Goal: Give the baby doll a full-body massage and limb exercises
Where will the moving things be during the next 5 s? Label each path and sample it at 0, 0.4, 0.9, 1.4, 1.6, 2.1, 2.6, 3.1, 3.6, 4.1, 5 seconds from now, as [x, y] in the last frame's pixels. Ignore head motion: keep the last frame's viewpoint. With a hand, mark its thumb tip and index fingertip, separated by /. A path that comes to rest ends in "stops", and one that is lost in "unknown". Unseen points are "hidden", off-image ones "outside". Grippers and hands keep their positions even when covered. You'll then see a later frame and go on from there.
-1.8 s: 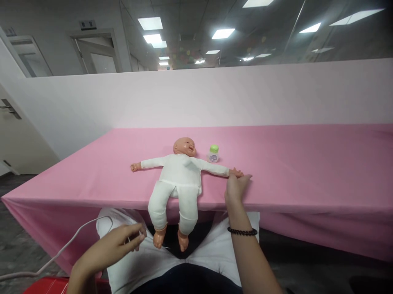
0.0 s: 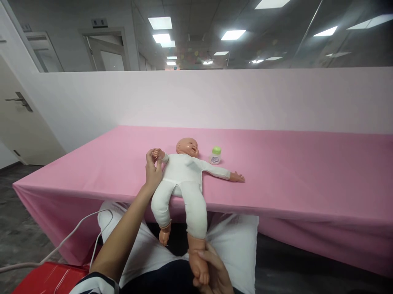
left hand: [160, 157]/[155, 149] [169, 162]/[166, 153] [165, 158]/[163, 152] [150, 156]/[147, 153] [174, 168]/[179, 160] [158, 158]/[156, 153] [151, 157]/[147, 154] [175, 169]/[182, 162] [153, 157]/[147, 154] [146, 158]/[142, 155] [148, 158]/[144, 158]
right hand: [198, 279]/[195, 252] [194, 221]/[187, 199] [186, 226]/[181, 207] [196, 251]/[181, 238] [195, 211]/[184, 198] [211, 234]/[207, 213] [198, 253]/[195, 244] [186, 214]/[181, 203] [201, 238]/[200, 223] [218, 226]/[229, 223] [231, 222]/[244, 219]

